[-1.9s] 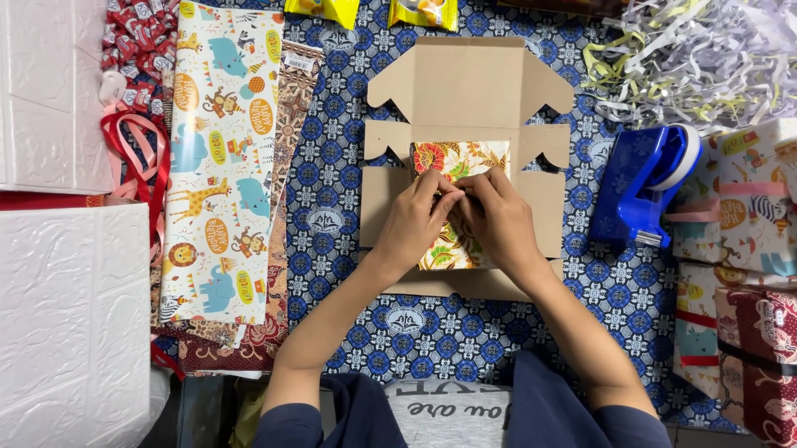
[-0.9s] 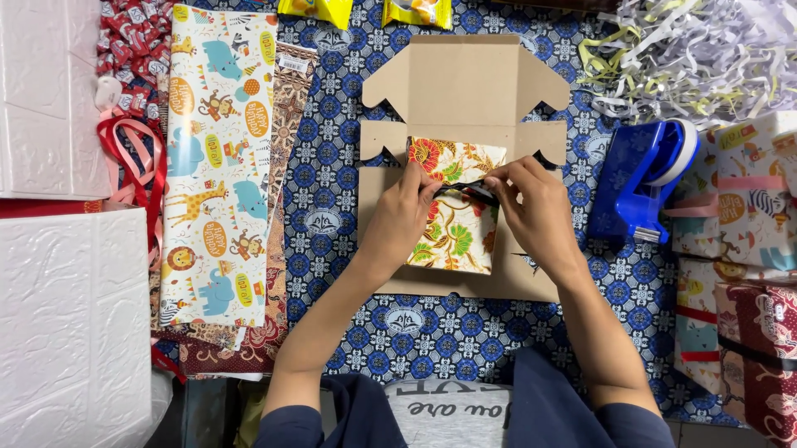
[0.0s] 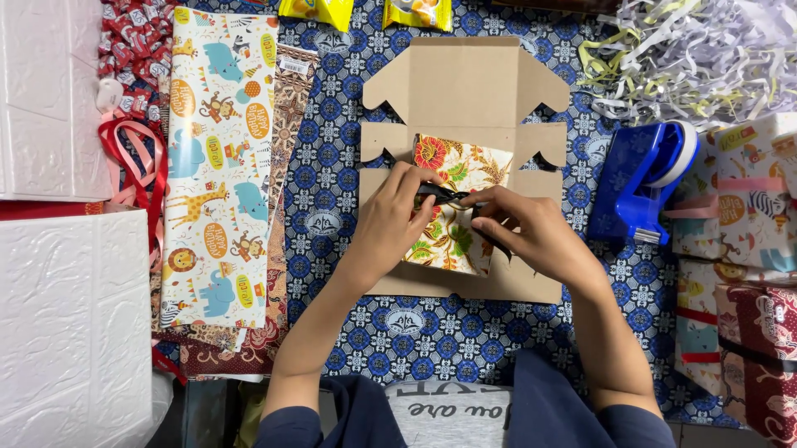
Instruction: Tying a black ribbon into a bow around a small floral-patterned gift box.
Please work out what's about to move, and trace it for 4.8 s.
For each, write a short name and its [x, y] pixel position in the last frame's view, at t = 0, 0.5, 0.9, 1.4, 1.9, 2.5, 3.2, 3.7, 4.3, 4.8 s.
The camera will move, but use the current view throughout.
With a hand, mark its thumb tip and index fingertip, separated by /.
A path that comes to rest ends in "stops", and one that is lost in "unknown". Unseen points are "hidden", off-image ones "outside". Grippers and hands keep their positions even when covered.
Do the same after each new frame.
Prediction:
small floral-patterned gift box: [457, 204] [456, 205] [456, 206] [461, 198] [461, 198] [462, 199] [466, 229] stops
black ribbon: [451, 198] [460, 204] [456, 202] [461, 191] [464, 189] [466, 188] [528, 198] [537, 206] [477, 125] [481, 105]
left hand: [428, 197]/[435, 183] [437, 227]/[433, 225] [434, 224]/[423, 202] [423, 195]/[413, 199] [419, 187]/[416, 159] [430, 202]/[426, 190] [351, 158]/[369, 153] [319, 137]/[364, 105] [454, 142]/[483, 139] [456, 133]/[485, 122]
right hand: [479, 224]/[469, 201] [483, 234]/[477, 213] [484, 216]/[494, 214] [506, 199]/[513, 194] [526, 182]/[529, 148] [521, 188]/[521, 165] [669, 156]/[689, 137] [743, 153]/outside [571, 164]/[573, 159] [557, 192]/[572, 174]

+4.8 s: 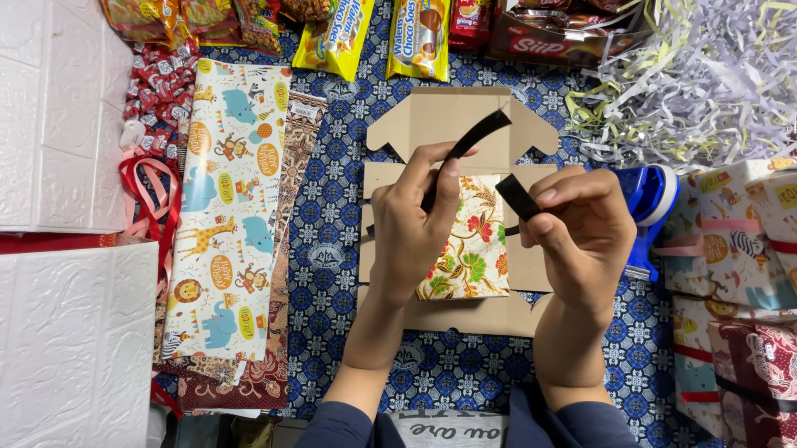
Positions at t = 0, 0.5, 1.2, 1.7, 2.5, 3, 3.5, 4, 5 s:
black ribbon: [471, 139] [479, 187] [485, 188] [476, 217] [481, 203] [507, 199] [499, 196] [483, 193] [460, 222]
left hand: [450, 161]/[474, 153] [499, 198]/[498, 184] [490, 195]/[493, 201] [471, 191]/[491, 203] [480, 207]/[490, 221] [487, 211]/[498, 213] [461, 199]/[467, 200] [429, 204]/[416, 196] [301, 215]/[297, 221]
right hand: [537, 211]/[550, 197] [511, 183]/[512, 171] [502, 207]/[497, 190] [510, 254]/[473, 232] [495, 216]/[491, 206] [546, 195]/[520, 179] [580, 181]/[595, 172] [609, 167]/[622, 158] [660, 207]/[657, 212]

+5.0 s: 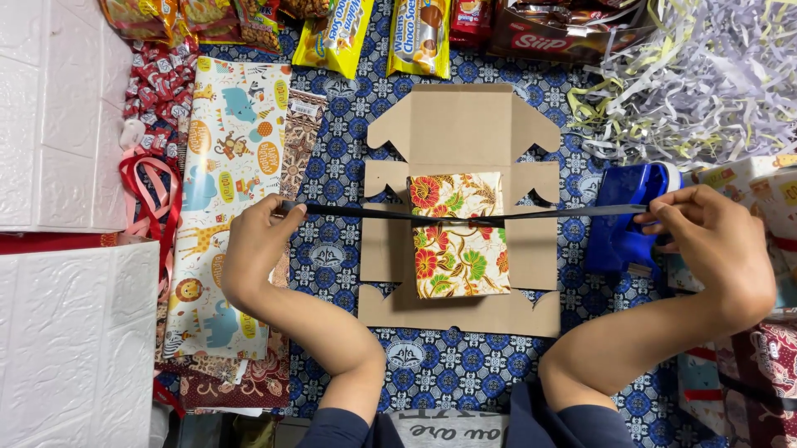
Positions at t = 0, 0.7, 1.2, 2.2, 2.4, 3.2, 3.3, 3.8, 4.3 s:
small floral-patterned gift box: [460, 235] [460, 235] [459, 233] [459, 232] [461, 230] [461, 229] [462, 227] [459, 220] [457, 213]
left hand: [300, 212]/[296, 218] [351, 180]/[329, 151] [430, 232]/[426, 221] [432, 219]/[434, 226] [439, 222]/[443, 227] [438, 222]/[445, 223] [442, 225]/[448, 223] [440, 209]/[431, 220] [439, 205]/[436, 216]
right hand: [662, 205]/[659, 211] [598, 195]/[610, 167] [502, 228]/[500, 204] [487, 213]/[488, 219] [487, 214]/[486, 223] [487, 218]/[482, 225] [485, 220]/[481, 223] [491, 207]/[497, 219] [486, 204]/[484, 208]

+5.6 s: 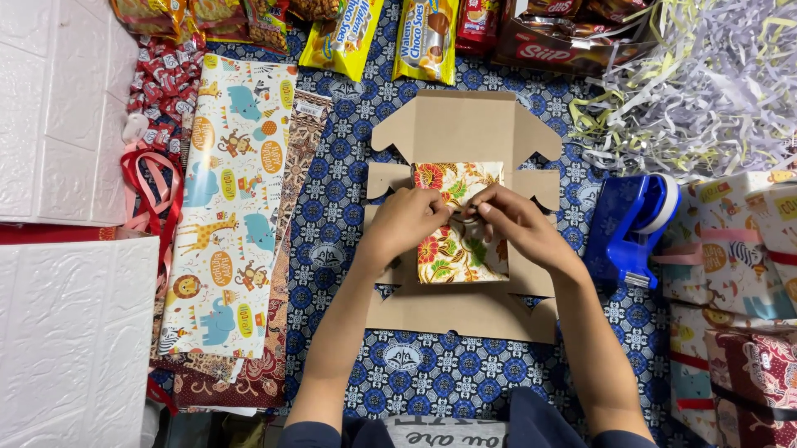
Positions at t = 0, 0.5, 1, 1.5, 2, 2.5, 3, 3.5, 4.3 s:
left hand: [443, 215]/[433, 225] [450, 200]/[433, 219] [437, 186]/[447, 197] [444, 199]/[460, 192] [446, 201]/[458, 193] [451, 201]/[452, 198] [451, 196]/[448, 196] [448, 197]/[447, 196] [452, 204]/[451, 203]
right hand: [484, 209]/[470, 214] [470, 215]/[457, 213] [483, 209]/[466, 205] [465, 211]/[454, 205] [465, 210]/[460, 202] [463, 208]/[460, 203] [465, 207]/[465, 202] [460, 217]/[453, 215] [458, 212]/[460, 198]

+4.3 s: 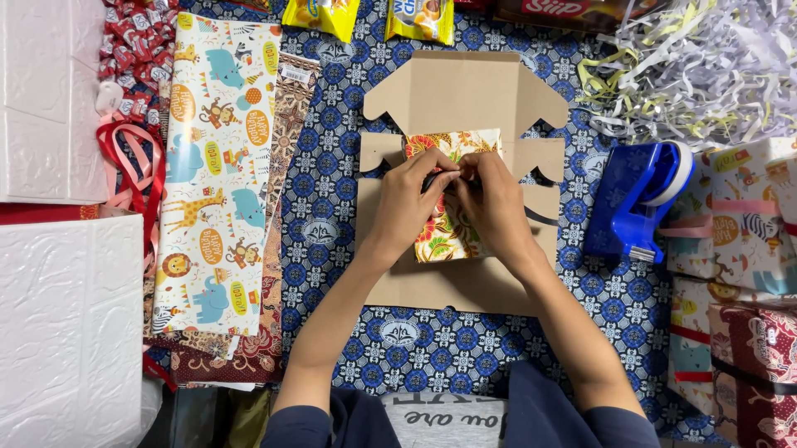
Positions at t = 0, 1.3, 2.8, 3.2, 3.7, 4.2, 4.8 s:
black ribbon: [453, 178] [463, 179] [462, 199] [459, 199] [461, 197] [462, 183] [463, 180]
left hand: [452, 172]/[452, 171] [429, 180]/[423, 177] [450, 202]/[452, 195] [450, 213]/[441, 206] [448, 214]/[442, 205] [354, 174]/[344, 142] [421, 183]/[417, 175]
right hand: [459, 180]/[462, 165] [499, 168]/[495, 170] [492, 213]/[486, 213] [520, 200]/[520, 189] [489, 205]/[491, 199] [559, 163]/[581, 130] [498, 191]/[492, 165]

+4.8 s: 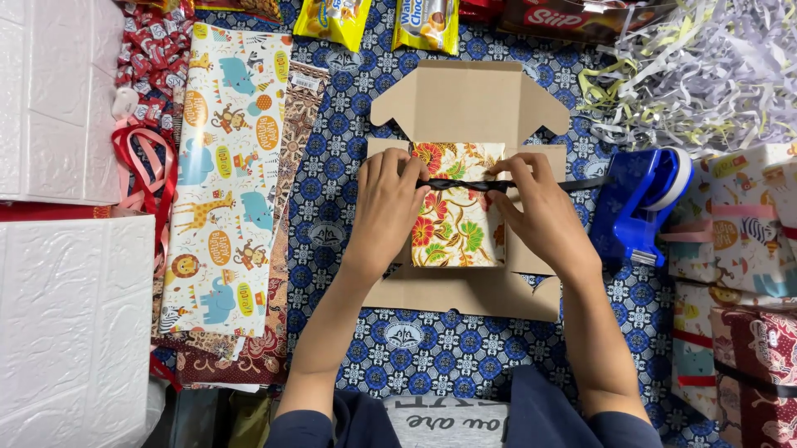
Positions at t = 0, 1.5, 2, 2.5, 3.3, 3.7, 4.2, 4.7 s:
black ribbon: [464, 185] [453, 196] [453, 195] [455, 192] [466, 190] [458, 203] [452, 202] [459, 189]
left hand: [424, 189]/[421, 181] [441, 191]/[442, 197] [435, 192]/[426, 195] [448, 191]/[438, 195] [452, 191]/[442, 196] [450, 192]/[438, 201] [453, 181]/[437, 201] [437, 173]/[451, 174]
right hand: [498, 197]/[492, 171] [470, 198]/[474, 199] [473, 192]/[481, 198] [473, 194]/[485, 200] [483, 192]/[483, 208] [469, 203]/[465, 205] [464, 200]/[458, 200] [486, 194]/[466, 185]

